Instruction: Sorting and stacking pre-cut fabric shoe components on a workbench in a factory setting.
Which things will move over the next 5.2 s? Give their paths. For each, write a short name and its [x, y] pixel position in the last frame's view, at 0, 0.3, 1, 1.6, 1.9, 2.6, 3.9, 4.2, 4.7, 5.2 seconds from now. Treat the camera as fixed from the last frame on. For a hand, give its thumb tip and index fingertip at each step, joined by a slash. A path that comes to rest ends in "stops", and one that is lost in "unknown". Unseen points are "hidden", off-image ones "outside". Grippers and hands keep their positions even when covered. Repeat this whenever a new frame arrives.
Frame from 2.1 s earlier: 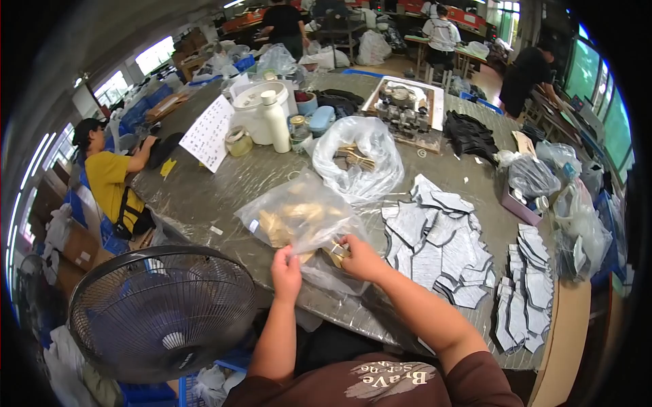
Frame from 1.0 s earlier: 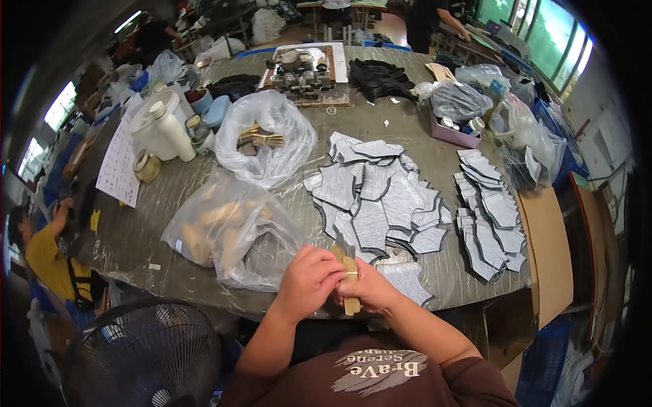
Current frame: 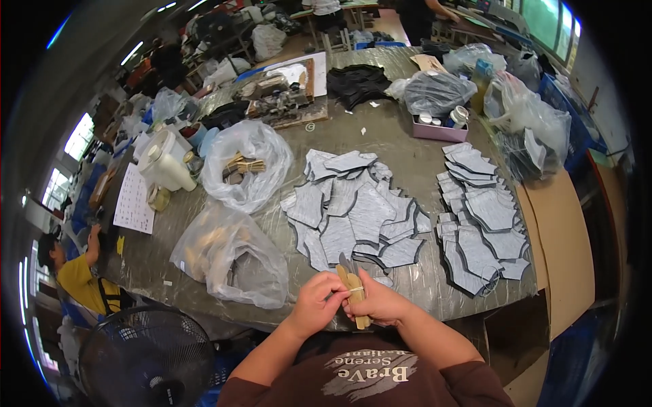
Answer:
bundle of tan and grey strips: [354, 293] [365, 300] [349, 285] [340, 266] [345, 268] [348, 272] [329, 287] [325, 286] [321, 293] [329, 291]
pale rubber band: [354, 290] [362, 291] [317, 260] [286, 237] stops
grey strip with tan backing: hidden hidden hidden hidden hidden [306, 258] [256, 259] [252, 259] hidden hidden
left hand: [346, 294]/[340, 291] [348, 289]/[344, 290] [275, 224]/[269, 222] [333, 289]/[328, 272] [325, 285]/[325, 275] [300, 275]/[299, 262] [252, 272]/[246, 261] [253, 272]/[240, 258] [305, 282]/[303, 278] [299, 278]/[300, 281]
right hand: [344, 308]/[347, 271] [357, 311]/[356, 280] [335, 301]/[334, 279] [337, 266]/[335, 261] [337, 267]/[337, 263] [348, 260]/[344, 259] [320, 278]/[320, 280] [322, 283]/[315, 276] [314, 296]/[307, 279] [318, 294]/[314, 279]

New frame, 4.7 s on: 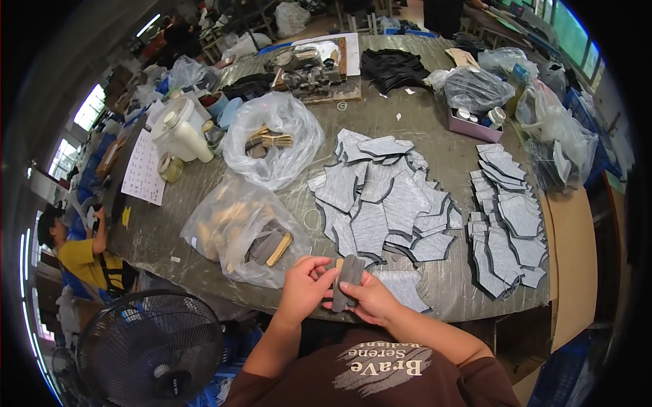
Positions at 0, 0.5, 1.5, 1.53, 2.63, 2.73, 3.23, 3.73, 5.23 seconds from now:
bundle of tan and grey strips: [347, 282] [355, 280] [360, 276] [360, 276] [358, 276] [359, 277] [363, 271] [344, 281] [333, 284]
left hand: [332, 269]/[329, 265] [326, 265]/[326, 268] [337, 277]/[335, 269] [339, 279]/[338, 270] [340, 279]/[342, 267] [341, 281]/[345, 271] [350, 285]/[361, 283] [328, 292]/[329, 282] [322, 298]/[326, 273]
right hand: [340, 285]/[332, 266] [343, 282]/[339, 266] [347, 282]/[345, 267] [348, 282]/[346, 265] [355, 271]/[348, 264] [356, 270]/[347, 264] [357, 274]/[354, 261] [343, 285]/[348, 263] [342, 290]/[334, 273]

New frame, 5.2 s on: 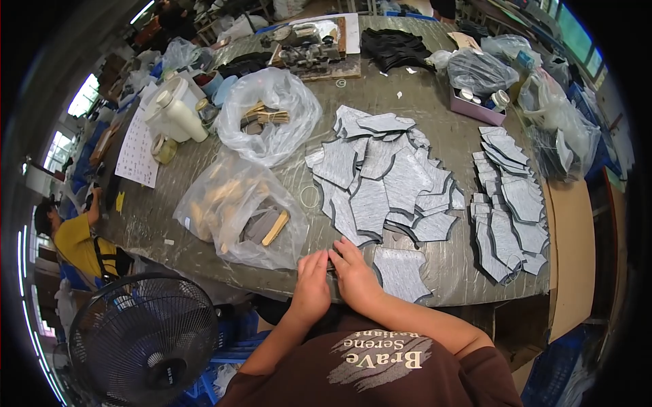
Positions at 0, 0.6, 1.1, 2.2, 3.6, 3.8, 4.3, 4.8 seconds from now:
bundle of tan and grey strips: [331, 265] [329, 263] [324, 266] [322, 253] [371, 269] [380, 269] [356, 274] [343, 269]
grey strip with tan backing: hidden hidden hidden hidden [399, 267] [390, 281] [540, 317] [579, 371]
left hand: [319, 280]/[323, 253] [319, 274]/[322, 254] [314, 262]/[314, 252] [300, 253]/[303, 241] [371, 245]/[381, 243] [389, 251]/[391, 255] [355, 253]/[366, 253] [343, 254]/[354, 250]
right hand: [340, 271]/[332, 253] [344, 271]/[330, 255] [342, 279]/[329, 268] [341, 270]/[330, 252] [401, 267]/[402, 267] [395, 274]/[397, 274] [528, 319]/[535, 318] unknown

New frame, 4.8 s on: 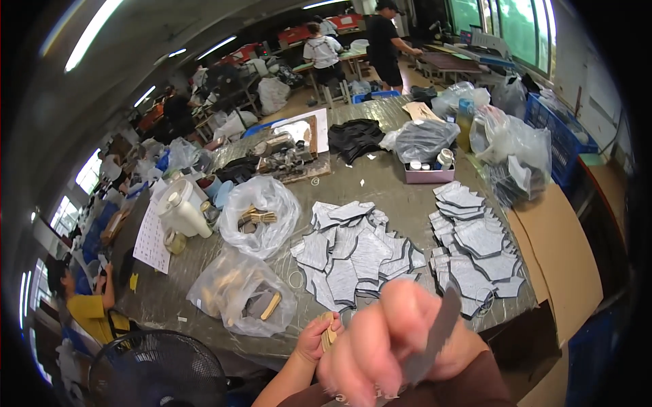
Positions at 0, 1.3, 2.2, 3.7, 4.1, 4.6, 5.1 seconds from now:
bundle of tan and grey strips: [328, 333] [323, 338] [335, 340] [352, 348] [334, 319] [340, 319] [338, 323]
grey fabric shoe panel: [375, 326] [375, 326] [367, 326] [370, 322] [368, 335] stops
grey rounded strip: hidden hidden hidden [366, 350] [364, 319] [367, 320] [367, 324]
left hand: [326, 320]/[335, 317] [322, 322]/[331, 319] [343, 342]/[348, 325] [363, 351]/[365, 342] [345, 321]/[344, 321] [348, 322]/[346, 322] [350, 327]/[349, 327]
right hand: [443, 339]/[423, 339] [509, 281]/[508, 281] [374, 355]/[370, 351] [368, 344]/[365, 345] [394, 329]/[391, 323] [383, 339]/[385, 332] [383, 341]/[384, 336]

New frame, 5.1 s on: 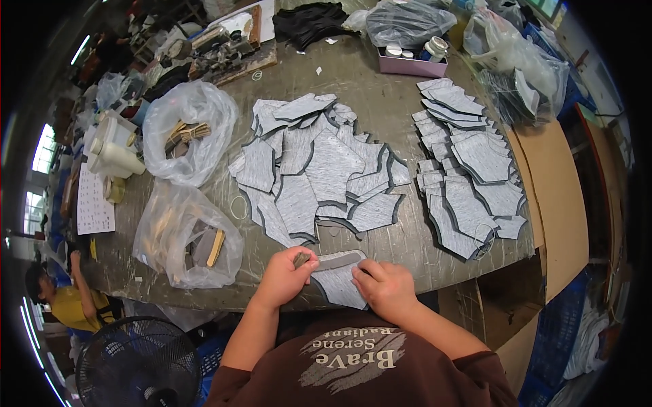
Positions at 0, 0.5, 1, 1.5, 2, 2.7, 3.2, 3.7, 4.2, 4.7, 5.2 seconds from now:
clear plastic bag of tan strips: [187, 236] [187, 236] [187, 236] [187, 236] [187, 236] [159, 220] [159, 227] stops
bundle of tan and grey strips: [301, 259] [301, 258] [312, 255] [283, 261] [237, 254] [191, 246] hidden hidden hidden hidden hidden
grey fabric shoe panel: [339, 280] [340, 280] [341, 278] [336, 277] [277, 269] [220, 256] [212, 261] stops
grey fabric shoe panel: [296, 205] [296, 205] [296, 205] [296, 205] [296, 205] [296, 205] [297, 222] [329, 285] [347, 273] [346, 274] [342, 258]
grey rounded strip: [337, 261] [336, 260] [340, 257] [323, 259] [264, 251] [208, 241] [202, 248] stops
left hand: [316, 264]/[315, 263] [316, 262]/[315, 261] [316, 260]/[311, 254] [298, 264]/[293, 263] [248, 257]/[247, 253] [194, 249]/[192, 244] [248, 251]/[250, 245] [318, 275]/[315, 255] [341, 298]/[338, 274] [341, 296]/[337, 274] [333, 278]/[331, 260]
right hand: [358, 282]/[359, 276] [358, 283]/[358, 275] [362, 282]/[360, 274] [430, 247]/[437, 224] [365, 259]/[363, 243] [359, 255]/[357, 244] [327, 257]/[325, 251] [370, 295]/[377, 286] [377, 247]/[380, 239] [370, 245]/[370, 241] [377, 289]/[367, 284]

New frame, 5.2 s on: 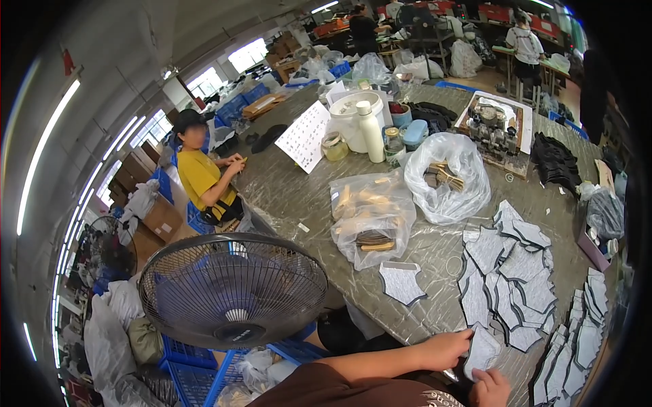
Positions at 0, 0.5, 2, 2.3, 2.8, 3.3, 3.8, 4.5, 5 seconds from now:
bundle of tan and grey strips: hidden [454, 330] hidden hidden [431, 316] [448, 330] [447, 332] [451, 337] [455, 339]
grey fabric shoe panel: [482, 352] [476, 354] [477, 364] [477, 364] [470, 359] [461, 364] stops
grey rounded strip: hidden hidden [484, 361] [474, 366] [460, 324] [468, 350] stops
left hand: [455, 361]/[466, 349] [466, 327]/[474, 322] [476, 339]/[484, 333] [465, 372]/[481, 364] [442, 321]/[441, 316] [455, 340]/[455, 338] stops
right hand: [477, 389]/[477, 380] [466, 386]/[468, 379] [500, 358]/[498, 363] [486, 365]/[487, 365] [482, 368]/[486, 364] [472, 385]/[472, 374] [470, 385]/[472, 373] [471, 382]/[473, 376] [472, 381]/[474, 367]

